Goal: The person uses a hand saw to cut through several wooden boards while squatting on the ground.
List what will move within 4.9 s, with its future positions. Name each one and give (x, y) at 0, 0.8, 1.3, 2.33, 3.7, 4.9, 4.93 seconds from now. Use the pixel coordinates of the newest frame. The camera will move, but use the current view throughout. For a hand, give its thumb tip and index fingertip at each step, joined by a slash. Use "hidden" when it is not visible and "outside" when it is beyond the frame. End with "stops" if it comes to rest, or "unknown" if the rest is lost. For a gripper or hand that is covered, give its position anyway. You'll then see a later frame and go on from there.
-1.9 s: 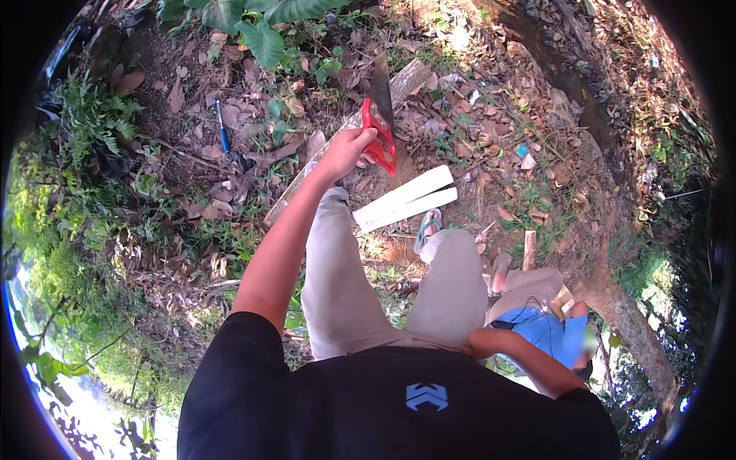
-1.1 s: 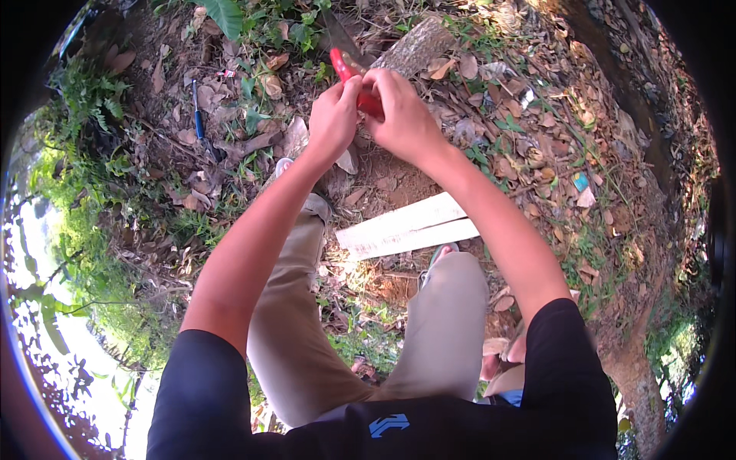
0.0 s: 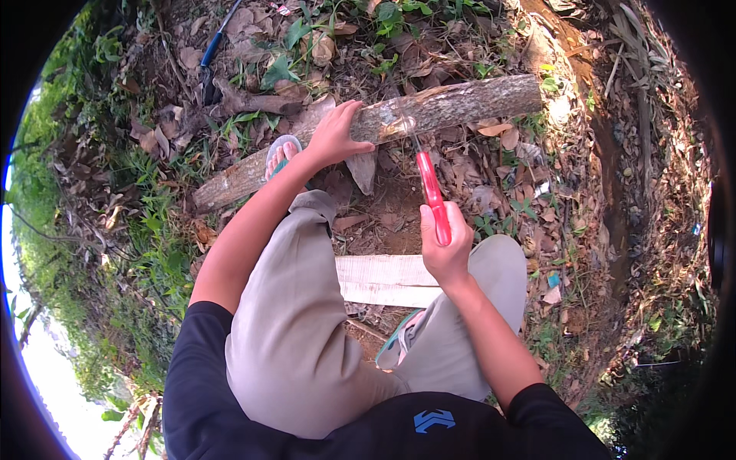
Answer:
hand saw with red handle: (422, 158) (424, 117) (405, 127) (426, 150) (440, 197) (418, 143) (418, 161)
left hand: (368, 143)/(361, 103) (378, 146)/(370, 104) (382, 152)/(375, 109) (382, 150)/(373, 107) (378, 160)/(368, 119) stops
right hand: (423, 206)/(431, 215) (430, 150)/(437, 173) (408, 160)/(416, 178) (444, 185)/(442, 210) (449, 242)/(446, 257) (441, 169)/(439, 191) (449, 189)/(444, 210)

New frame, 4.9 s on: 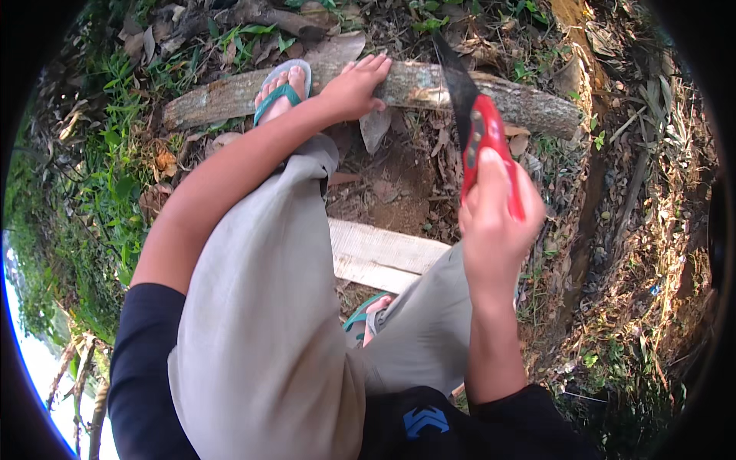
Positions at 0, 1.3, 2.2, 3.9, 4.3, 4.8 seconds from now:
hand saw with red handle: (471, 110) (468, 101) (474, 99) hidden (498, 141) (477, 158)
left hand: (383, 105)/(393, 60) (391, 104)/(398, 59) (393, 106)/(396, 60) (395, 109)/(398, 60) (401, 107)/(407, 62) (400, 106)/(405, 61)
right hand: (499, 155)/(483, 178) (467, 131)/(461, 158) (488, 121)/(480, 151) unknown

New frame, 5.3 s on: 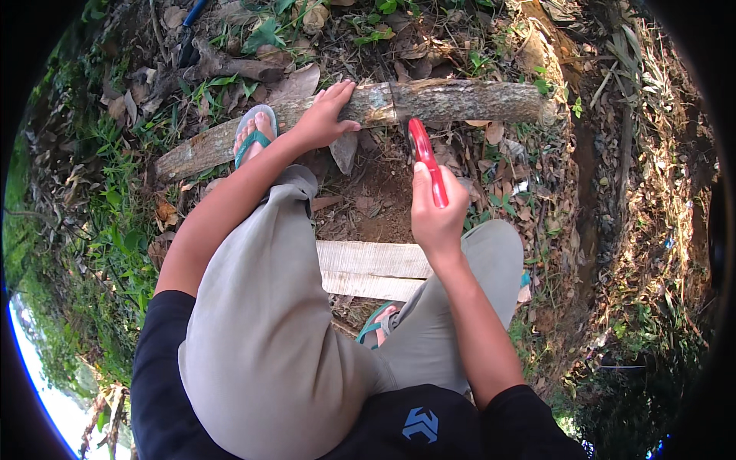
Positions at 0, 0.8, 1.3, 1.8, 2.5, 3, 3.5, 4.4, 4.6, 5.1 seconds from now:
hand saw with red handle: (414, 129) (409, 104) (410, 89) (412, 131) (406, 103) (417, 161) (405, 103) (412, 138) (411, 115) (415, 164)
left hand: (358, 126)/(355, 81) (361, 126)/(349, 80) (355, 124)/(346, 78) (351, 129)/(344, 84) (355, 128)/(348, 84) (349, 131)/(345, 88) (350, 129)/(345, 84) (348, 128)/(342, 86) (346, 130)/(341, 86) (345, 123)/(340, 79)
right hand: (418, 164)/(416, 184) (417, 136)/(414, 156) (417, 104)/(416, 126) (420, 179)/(424, 204) (408, 132)/(409, 157) (425, 218)/(426, 240) (407, 129)/(406, 149) (413, 174)/(413, 199) (432, 128)/(427, 159) (420, 212)/(419, 233)

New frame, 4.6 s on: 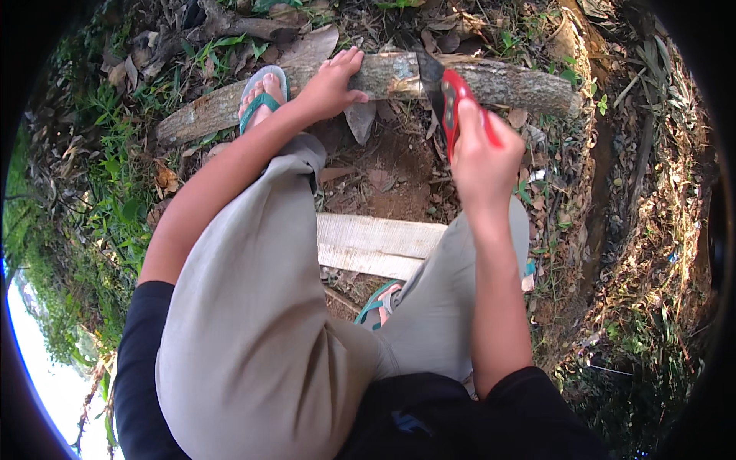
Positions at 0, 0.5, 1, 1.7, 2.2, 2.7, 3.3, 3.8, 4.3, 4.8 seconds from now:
hand saw with red handle: (443, 87) (445, 139) (442, 82) (428, 81) (649, 168) (629, 164) (461, 178) (458, 172) stops
long wooden board with bark on one side: (370, 77) (370, 77) (370, 77) (370, 77) (370, 77) (370, 77) (370, 77) (370, 77) (384, 80) (389, 78)
left hand: (365, 97)/(362, 51) (364, 90)/(361, 43) (368, 98)/(371, 50) (362, 105)/(366, 57) (359, 101)/(362, 54) (375, 101)/(382, 55) stops
right hand: (465, 104)/(456, 137) (446, 196)/(442, 218) (443, 107)/(441, 139) (419, 105)/(419, 130) (659, 238)/(644, 251) (606, 198)/(601, 206) (468, 247)/(474, 244) (507, 64)/(510, 62) (496, 67)/(497, 71) (489, 71)/(494, 67)

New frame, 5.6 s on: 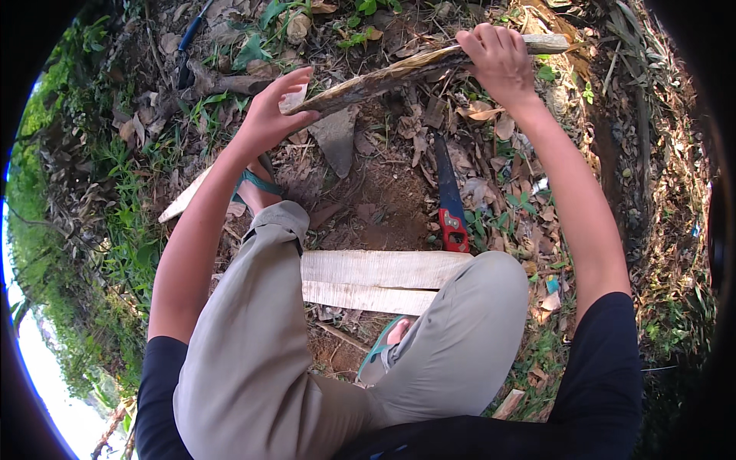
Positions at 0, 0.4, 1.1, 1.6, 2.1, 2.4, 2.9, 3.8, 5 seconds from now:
hand saw with red handle: (450, 199) (450, 199) (450, 199) (450, 199) (450, 199) (450, 199) (450, 199) (453, 197) (643, 124)
long wooden board with bark on one side: (351, 92) (355, 117) (352, 123) (342, 125) (342, 125) (348, 125) (361, 126) (363, 132) (363, 132)
left hand: (313, 113)/(309, 69) (339, 145)/(343, 123) (323, 141)/(336, 103) (326, 152)/(336, 110) (320, 157)/(326, 112) (330, 158)/(334, 112) (345, 155)/(353, 116) (354, 145)/(360, 107) (351, 148)/(367, 108)
right hand: (472, 49)/(461, 35) (471, 104)/(462, 96) (459, 242)/(464, 236) (461, 243)/(466, 243) (526, 130)/(516, 139) (498, 90)/(495, 89) (511, 121)/(502, 120) (444, 235)/(453, 238) (679, 272)/(660, 267)

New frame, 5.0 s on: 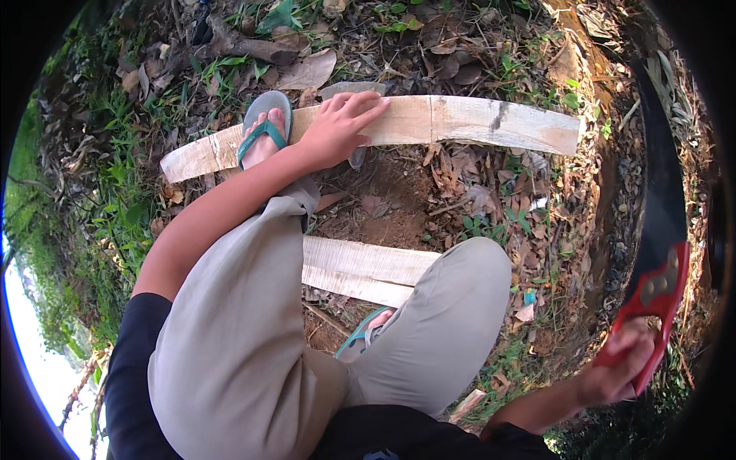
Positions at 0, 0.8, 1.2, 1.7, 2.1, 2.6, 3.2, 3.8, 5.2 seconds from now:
hand saw with red handle: (661, 236) (459, 175) (458, 157) (440, 107) (438, 118) (431, 86) (638, 174) (449, 190) (448, 144)
left hand: (365, 139)/(390, 103) (359, 141)/(385, 105) (361, 139)/(385, 101) (364, 143)/(384, 98) (361, 141)/(383, 96) (362, 144)/(385, 97) (366, 132)/(380, 96) (355, 131)/(362, 93) (331, 143)/(339, 105)
right hand: (648, 342)/(633, 331) (459, 261)/(474, 250) (469, 219)/(473, 239) (450, 142)/(447, 177) (442, 155)/(440, 183) (430, 114)/(431, 137) (620, 261)/(604, 262) (443, 261)/(445, 278) (453, 203)/(451, 220)

